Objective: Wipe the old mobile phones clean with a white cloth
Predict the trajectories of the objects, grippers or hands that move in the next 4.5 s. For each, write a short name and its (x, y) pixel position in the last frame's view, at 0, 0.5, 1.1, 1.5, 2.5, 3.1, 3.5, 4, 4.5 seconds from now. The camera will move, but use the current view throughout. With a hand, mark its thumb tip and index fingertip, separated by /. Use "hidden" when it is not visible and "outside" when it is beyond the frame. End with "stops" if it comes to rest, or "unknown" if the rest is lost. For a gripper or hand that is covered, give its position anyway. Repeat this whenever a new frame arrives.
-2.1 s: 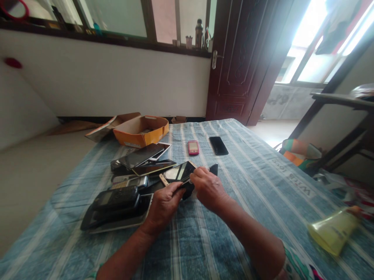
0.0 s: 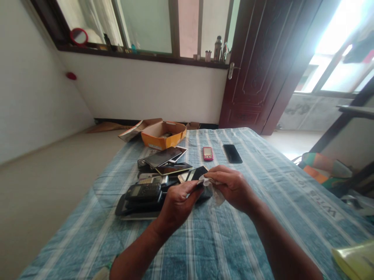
white cloth: (213, 190) (199, 191) (207, 186) (209, 180) (199, 182) (204, 177) (199, 183) (202, 187) (217, 179)
left hand: (202, 190)/(206, 184) (199, 186)/(202, 191) (201, 184)/(202, 186) (202, 183)/(203, 184) (200, 183)/(202, 186) (201, 183)/(203, 183) (202, 184)/(203, 187) (202, 185)/(205, 188) (202, 186)/(205, 185)
right hand: (210, 182)/(202, 182) (204, 182)/(194, 175) (212, 177)/(201, 169) (215, 174)/(205, 164) (208, 182)/(199, 170) (212, 177)/(203, 166) (207, 182)/(197, 170) (206, 182)/(196, 174) (215, 173)/(209, 171)

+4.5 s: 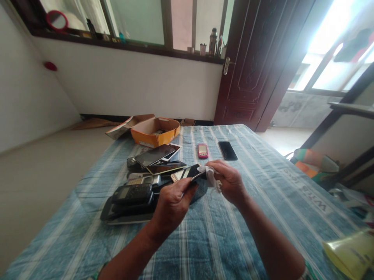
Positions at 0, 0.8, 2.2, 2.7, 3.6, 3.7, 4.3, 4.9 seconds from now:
black smartphone: (198, 183) (198, 180) (195, 180) (197, 180) (198, 190) (198, 187) (196, 195) (200, 185)
white cloth: (212, 178) (211, 183) (208, 189) (211, 183) (203, 190) (208, 187) (200, 196) (214, 181)
left hand: (196, 186)/(199, 185) (193, 183)/(194, 183) (190, 180)/(190, 183) (193, 183)/(195, 184) (196, 188)/(199, 189) (198, 188)/(201, 185) (194, 191)/(196, 199) (197, 188)/(202, 184)
right hand: (210, 173)/(203, 171) (205, 178)/(203, 181) (201, 187)/(205, 192) (205, 176)/(203, 179) (201, 181)/(193, 180) (206, 178)/(198, 176) (198, 188)/(193, 190) (211, 175)/(205, 176)

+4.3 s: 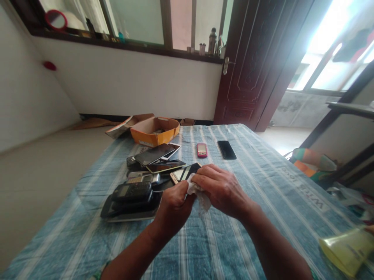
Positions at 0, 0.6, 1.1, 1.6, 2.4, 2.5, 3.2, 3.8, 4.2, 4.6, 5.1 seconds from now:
black smartphone: (195, 193) (198, 183) (197, 179) (196, 179) (195, 179) (195, 179) (195, 179) (193, 179) (195, 180) stops
white cloth: (199, 194) (213, 179) (212, 177) (209, 181) (208, 183) (208, 183) (208, 183) (206, 188) (208, 183) (208, 185) (214, 178)
left hand: (193, 189)/(195, 197) (196, 186)/(200, 182) (193, 182)/(195, 182) (191, 181)/(192, 181) (191, 179)/(192, 179) (191, 180)/(191, 180) (191, 180)/(192, 179) (188, 178)/(189, 179) (190, 181)/(191, 181) (190, 180)/(191, 183) (194, 184)/(197, 183)
right hand: (196, 186)/(191, 188) (209, 173)/(204, 174) (207, 172)/(203, 171) (204, 176)/(206, 182) (202, 180)/(204, 184) (202, 178)/(204, 182) (202, 178)/(204, 183) (201, 184)/(203, 189) (203, 177)/(204, 182) (202, 180)/(205, 186) (208, 170)/(206, 171)

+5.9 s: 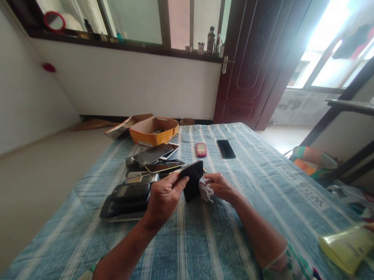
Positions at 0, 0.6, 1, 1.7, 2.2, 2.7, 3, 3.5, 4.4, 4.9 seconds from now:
black smartphone: (192, 180) (193, 180) (193, 180) (191, 181) (191, 182) (191, 182) (191, 184) (190, 189) (209, 216) (209, 219)
white cloth: (206, 189) (208, 182) (207, 186) (207, 188) (205, 182) (207, 179) (206, 175) (198, 197) (197, 201) (196, 203)
left hand: (187, 178)/(188, 178) (188, 180)/(189, 181) (188, 179)/(188, 179) (185, 177)/(187, 178) (186, 178)/(187, 178) (185, 177)/(187, 177) (188, 178)/(189, 177) (197, 189)/(197, 187) (192, 208)/(192, 196) (191, 210)/(192, 193)
right hand: (200, 185)/(204, 189) (202, 177)/(202, 180) (201, 183)/(205, 187) (203, 184)/(204, 187) (201, 180)/(199, 180) (205, 175)/(202, 174) (207, 171)/(204, 168) (199, 195)/(193, 186) (199, 199)/(195, 202) (198, 204)/(192, 202)

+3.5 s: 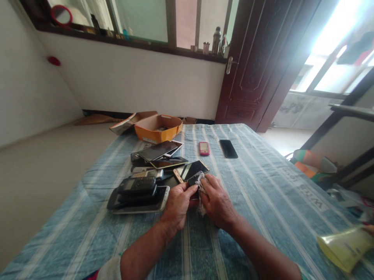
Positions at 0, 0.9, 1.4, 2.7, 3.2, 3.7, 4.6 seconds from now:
black smartphone: (194, 185) (211, 212) (211, 215) (212, 214) stops
white cloth: (201, 193) (199, 197) (199, 200) (198, 197) (203, 190) (203, 192) (205, 202)
left hand: (201, 185)/(201, 184) (194, 204)/(195, 192) (194, 206)/(195, 190) (194, 208)/(196, 191) (194, 206)/(195, 191) (191, 203)/(195, 189) (200, 204)/(203, 191)
right hand: (203, 191)/(197, 182) (201, 196)/(197, 198) (200, 200)/(195, 198) (204, 201)/(195, 193) (201, 200)/(190, 198) (201, 199)/(191, 191) (203, 199)/(196, 202)

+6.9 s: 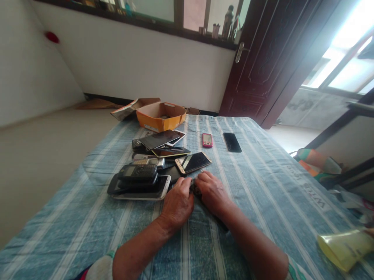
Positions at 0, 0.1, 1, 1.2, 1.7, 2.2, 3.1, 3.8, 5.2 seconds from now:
black smartphone: (208, 205) (211, 205) (218, 197) (210, 191) (215, 200) (216, 202) (216, 186) (228, 195) (212, 179)
white cloth: (196, 187) (194, 187) (200, 192) (201, 193) (228, 203) (227, 201) (223, 177) (206, 185) (228, 171)
left hand: (189, 191)/(193, 185) (187, 190)/(193, 184) (189, 183)/(193, 185) (189, 183)/(193, 181) (196, 182)/(195, 184) (201, 188)/(198, 192) (206, 182)/(204, 180) (207, 186)/(204, 189) (200, 182)/(200, 183)
right hand: (201, 183)/(197, 189) (197, 185)/(195, 191) (194, 192)/(193, 196) (204, 203)/(203, 209) (234, 202)/(225, 205) (233, 201)/(221, 199) (229, 176)/(218, 169) (206, 185)/(202, 188) (232, 169)/(225, 174)

